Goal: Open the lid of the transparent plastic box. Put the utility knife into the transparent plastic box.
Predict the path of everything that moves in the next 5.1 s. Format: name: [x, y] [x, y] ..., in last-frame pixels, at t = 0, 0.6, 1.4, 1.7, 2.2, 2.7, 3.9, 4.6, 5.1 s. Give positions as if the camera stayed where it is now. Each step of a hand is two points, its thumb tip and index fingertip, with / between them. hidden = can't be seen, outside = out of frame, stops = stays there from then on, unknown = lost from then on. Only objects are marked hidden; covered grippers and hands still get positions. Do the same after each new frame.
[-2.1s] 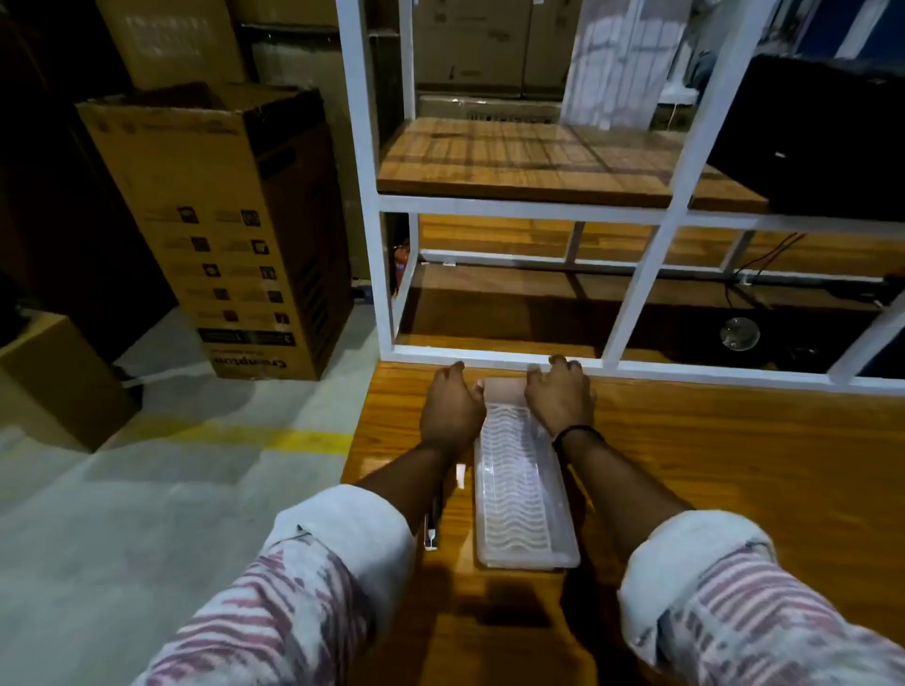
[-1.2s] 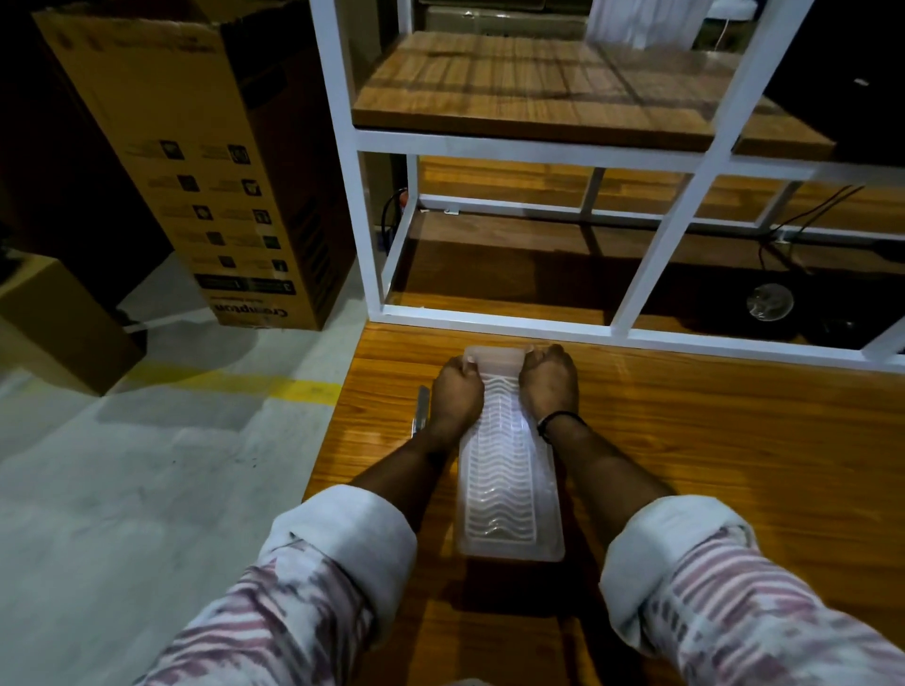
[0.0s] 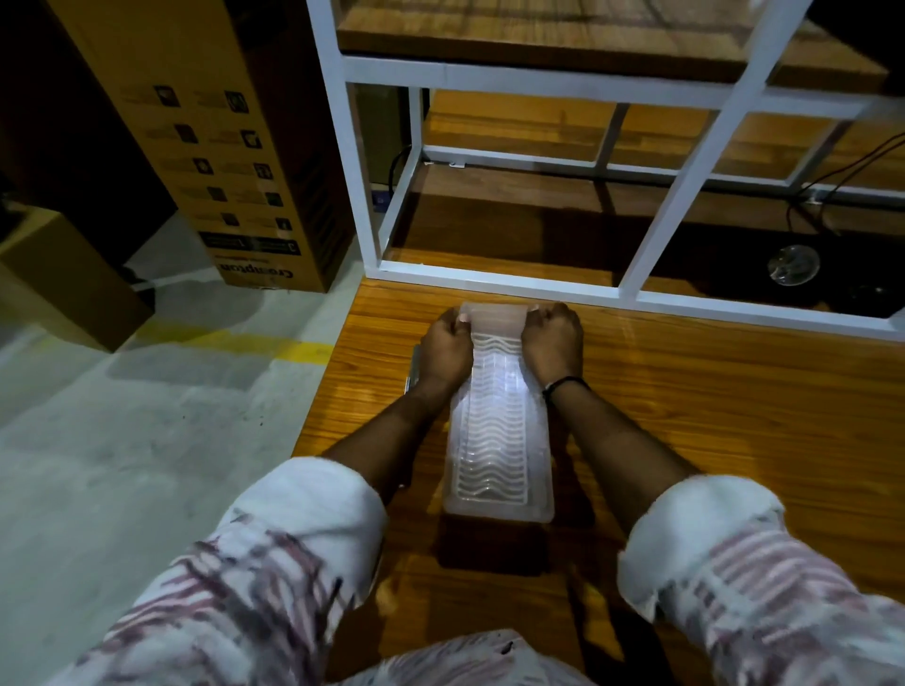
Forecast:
transparent plastic lid: [499, 406] [489, 402] [467, 408] [483, 407] [602, 432] [593, 426] [584, 442] stops
silver utility knife: [413, 373] [413, 373] [413, 373] [413, 373] [413, 373] [413, 373] [400, 389] [395, 400] [426, 404]
left hand: [464, 316]/[474, 324] [467, 389]/[471, 374] [435, 373]/[466, 387] [435, 380]/[456, 384] [428, 391]/[453, 394] [407, 413]/[424, 411] [400, 417]/[387, 402] [389, 397]/[397, 406] [427, 404]/[445, 400]
right hand: [538, 306]/[540, 319] [531, 377]/[537, 393] [430, 437]/[514, 378] [491, 394]/[501, 388] [647, 443]/[647, 426] [627, 436]/[644, 427] [544, 424]/[544, 401] [521, 403]/[515, 381] [436, 369]/[420, 378]

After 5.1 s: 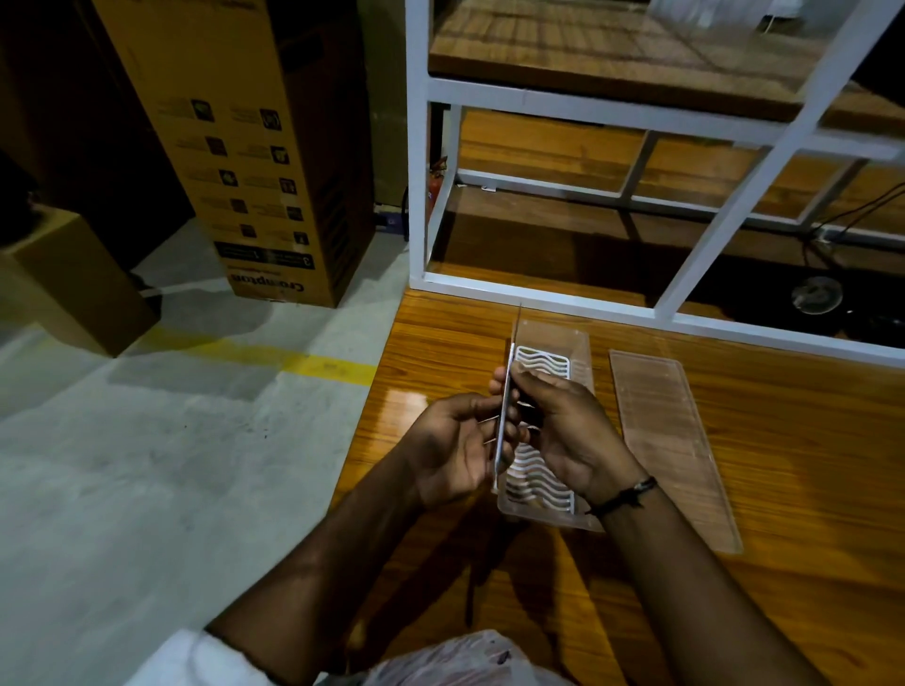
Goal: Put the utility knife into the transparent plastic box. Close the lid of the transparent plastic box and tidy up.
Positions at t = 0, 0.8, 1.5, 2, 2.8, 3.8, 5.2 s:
transparent plastic lid: [670, 443] [670, 443] [670, 443] [670, 443] [670, 443] [668, 435] [655, 427]
silver utility knife: [505, 403] [551, 391] [554, 388] [554, 384] [548, 398] [537, 404] [537, 404]
left hand: [506, 404]/[524, 400] [550, 494]/[543, 385] [558, 467]/[541, 381] [559, 459]/[534, 376] [522, 443]/[508, 393] [522, 448]/[510, 395] [511, 445]/[497, 398]
right hand: [512, 371]/[494, 379] [542, 373]/[539, 364] [540, 398]/[539, 378] [531, 419]/[536, 378] [534, 439]/[529, 387] [618, 421]/[662, 388] [658, 412]/[664, 395]

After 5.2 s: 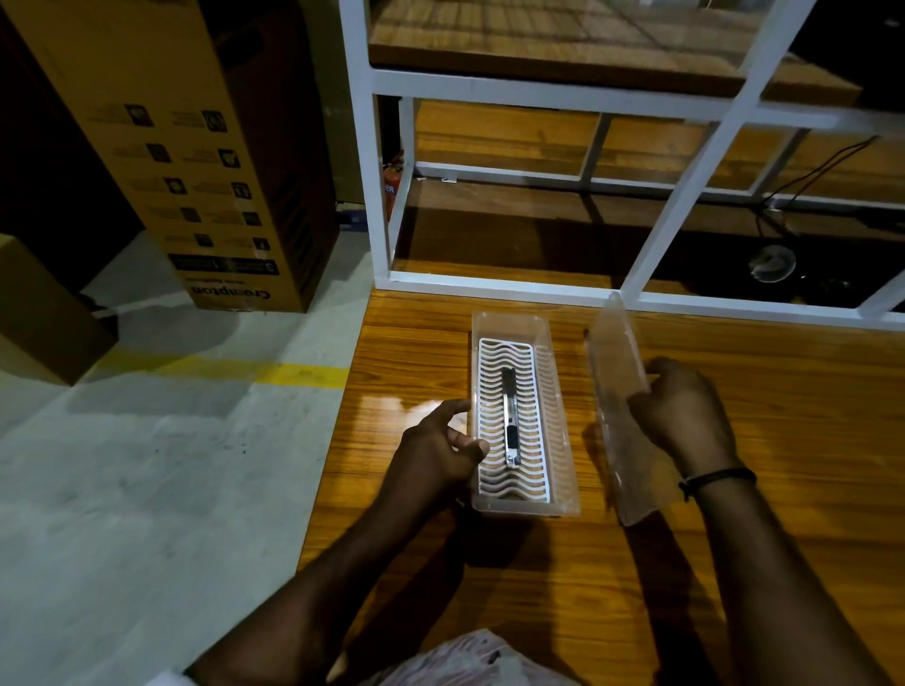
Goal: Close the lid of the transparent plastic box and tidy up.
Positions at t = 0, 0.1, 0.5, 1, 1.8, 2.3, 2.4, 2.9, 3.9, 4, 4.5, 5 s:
transparent plastic lid: [628, 410] [626, 407] [554, 370] [532, 401] [514, 398] [511, 397] stops
transparent plastic box with white wavy insert: [519, 414] [518, 414] [519, 415] [520, 414] [512, 406] [512, 406] [511, 405] [508, 406] stops
left hand: [489, 441]/[472, 395] [489, 441]/[470, 388] [489, 439]/[471, 384] [486, 439]/[469, 384] [485, 432]/[464, 378] [496, 437]/[470, 378] [496, 436]/[470, 377] [470, 485]/[443, 419] [467, 379]/[439, 336] [467, 378]/[439, 325] [489, 354]/[471, 306] [488, 337]/[474, 311]
right hand: [631, 394]/[635, 375] [624, 384]/[627, 359] [532, 379]/[539, 348] [484, 413]/[530, 359] [517, 399]/[548, 365] [542, 400]/[551, 371] [545, 399]/[555, 373] [562, 490]/[558, 450] [540, 386]/[546, 361] [540, 385]/[550, 346] [520, 353]/[536, 323] [509, 342]/[525, 313]

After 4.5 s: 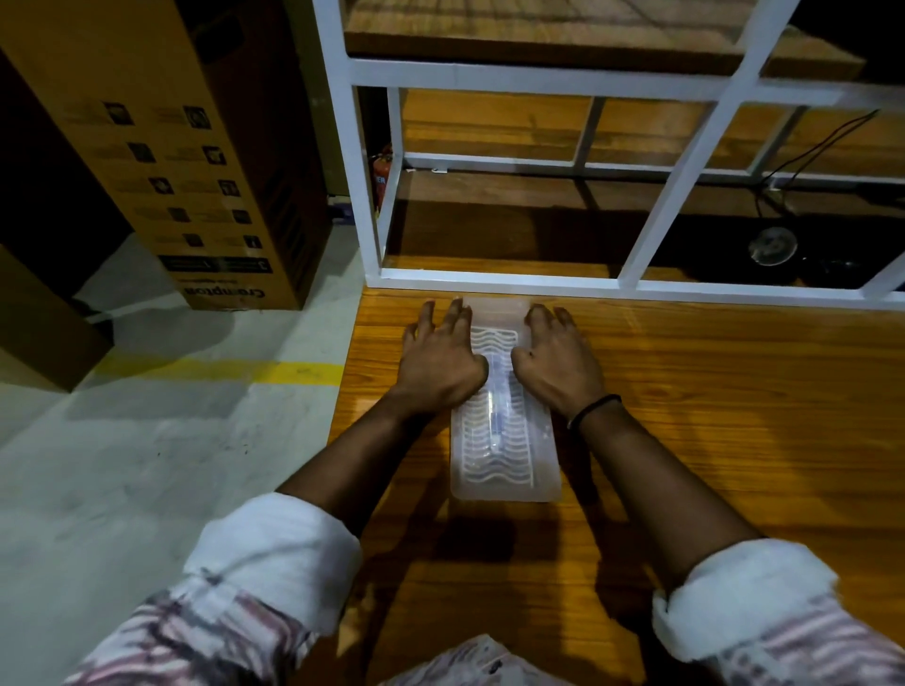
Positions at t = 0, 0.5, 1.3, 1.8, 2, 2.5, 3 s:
left hand: [484, 352]/[465, 303] [483, 334]/[467, 308] [495, 328]/[487, 292] [498, 323]/[487, 293] [496, 322]/[486, 294] [507, 374]/[497, 349] [500, 343]/[493, 305]
right hand: [516, 351]/[532, 318] [505, 340]/[520, 308] [499, 326]/[511, 295] [508, 326]/[514, 315] [505, 337]/[507, 327] [497, 349]/[507, 307] [502, 350]/[512, 310]

